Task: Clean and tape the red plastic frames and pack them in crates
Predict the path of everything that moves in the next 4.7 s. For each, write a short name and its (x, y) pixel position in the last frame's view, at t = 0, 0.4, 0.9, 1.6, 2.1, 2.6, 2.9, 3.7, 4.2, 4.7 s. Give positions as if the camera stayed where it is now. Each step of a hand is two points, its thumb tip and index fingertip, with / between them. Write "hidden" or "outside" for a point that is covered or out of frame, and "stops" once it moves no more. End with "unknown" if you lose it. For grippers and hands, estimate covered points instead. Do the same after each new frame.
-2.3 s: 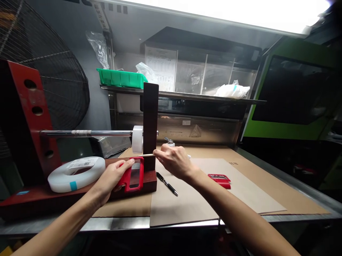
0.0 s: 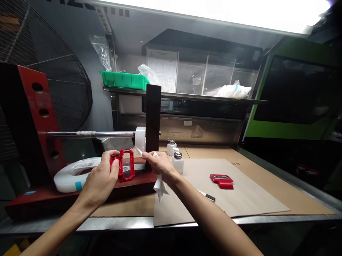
red plastic frame with clear window: (123, 166) (128, 167) (138, 168) (138, 167) (138, 167) (138, 168) (137, 168) (137, 169) (136, 170) hidden
cream utility knife: (205, 195) (205, 195) (205, 195) (205, 195) (205, 195) (205, 195) (205, 195) (192, 188) (167, 157) (154, 155)
white wiping cloth: (159, 182) (157, 187) (165, 212) (168, 210) (172, 198) (175, 203) (184, 181) (220, 201) (178, 160) (177, 168)
left hand: (119, 159)/(119, 153) (123, 159)/(123, 157) (139, 157)/(133, 158) (143, 161)/(132, 158) (143, 161)/(131, 158) (133, 156)/(131, 158) (132, 156)/(131, 158) (144, 159)/(134, 162) (143, 157)/(130, 167) unknown
right hand: (143, 153)/(146, 160) (142, 161)/(146, 165) (143, 181)/(148, 184) (144, 182)/(149, 186) (150, 171)/(146, 170) (146, 190)/(137, 185) (152, 183)/(140, 158) (195, 191)/(197, 191) (172, 162)/(174, 163) (159, 155)/(162, 156)

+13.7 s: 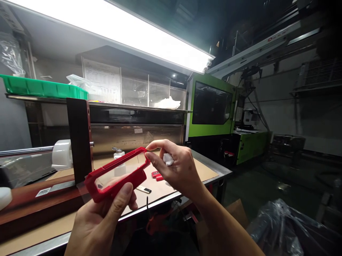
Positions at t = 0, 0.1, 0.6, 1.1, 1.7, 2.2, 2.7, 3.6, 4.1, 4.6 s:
red plastic frame with clear window: (119, 175) (119, 175) (120, 178) (118, 177) (117, 179) (117, 179) (118, 175) (102, 176) (89, 184) (91, 155)
white wiping cloth: (168, 159) (167, 159) (165, 160) (166, 162) (165, 161) (162, 163) (156, 178) (160, 185) (139, 205) (131, 201)
left hand: (128, 193)/(126, 199) (129, 195)/(127, 200) (135, 194)/(131, 197) (131, 195)/(127, 203) (133, 196)/(130, 200) (134, 194)/(132, 195) (129, 190)/(128, 201) (112, 177)/(114, 181) (101, 186)/(97, 197) (101, 158)/(105, 168)
right hand: (146, 157)/(146, 151) (147, 156)/(145, 151) (149, 157)/(147, 157) (148, 157)/(147, 156) (147, 155)/(144, 155) (145, 159)/(145, 157) (140, 173)/(140, 172) (136, 169)/(134, 165) (101, 160)/(105, 169) (112, 144)/(116, 154)

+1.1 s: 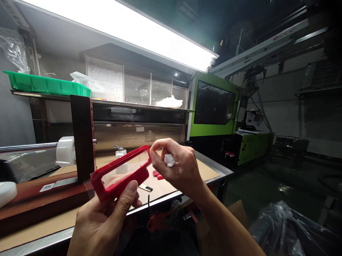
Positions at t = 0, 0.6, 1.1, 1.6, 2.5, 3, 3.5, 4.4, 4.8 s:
red plastic frame with clear window: (122, 174) (121, 176) (121, 176) (122, 172) (106, 172) (93, 180) (96, 151) (91, 11) (87, 11)
white wiping cloth: (169, 160) (168, 159) (165, 162) (160, 176) (164, 183) (143, 203) (135, 198) (127, 126) (121, 130)
left hand: (134, 193)/(130, 200) (137, 194)/(134, 197) (137, 191)/(135, 192) (132, 187)/(131, 199) (116, 174)/(118, 178) (105, 183)/(101, 193) (105, 155)/(109, 165) (108, 23)/(119, 52) (101, 25)/(106, 61)
right hand: (152, 155)/(150, 154) (151, 152)/(148, 152) (149, 157)/(149, 155) (144, 171)/(143, 170) (140, 166)/(138, 162) (106, 157)/(109, 165) (117, 141)/(120, 152) (114, 50)/(118, 49) (106, 34)/(115, 54)

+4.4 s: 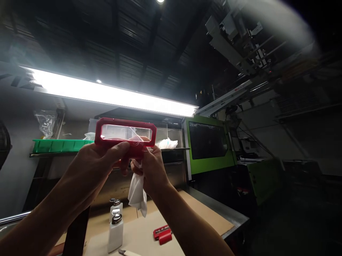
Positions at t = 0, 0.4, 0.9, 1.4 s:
red plastic frame with clear window: (126, 137) (124, 138) (123, 143) (120, 152)
white wiping cloth: (137, 191) (134, 195) (134, 196) (139, 201)
left hand: (133, 144)/(135, 147) (130, 145)/(129, 154) (130, 149)/(130, 156) (125, 159)/(130, 156)
right hand: (133, 147)/(135, 145) (131, 144)/(133, 148) (132, 150)/(134, 151) (130, 158)/(132, 161)

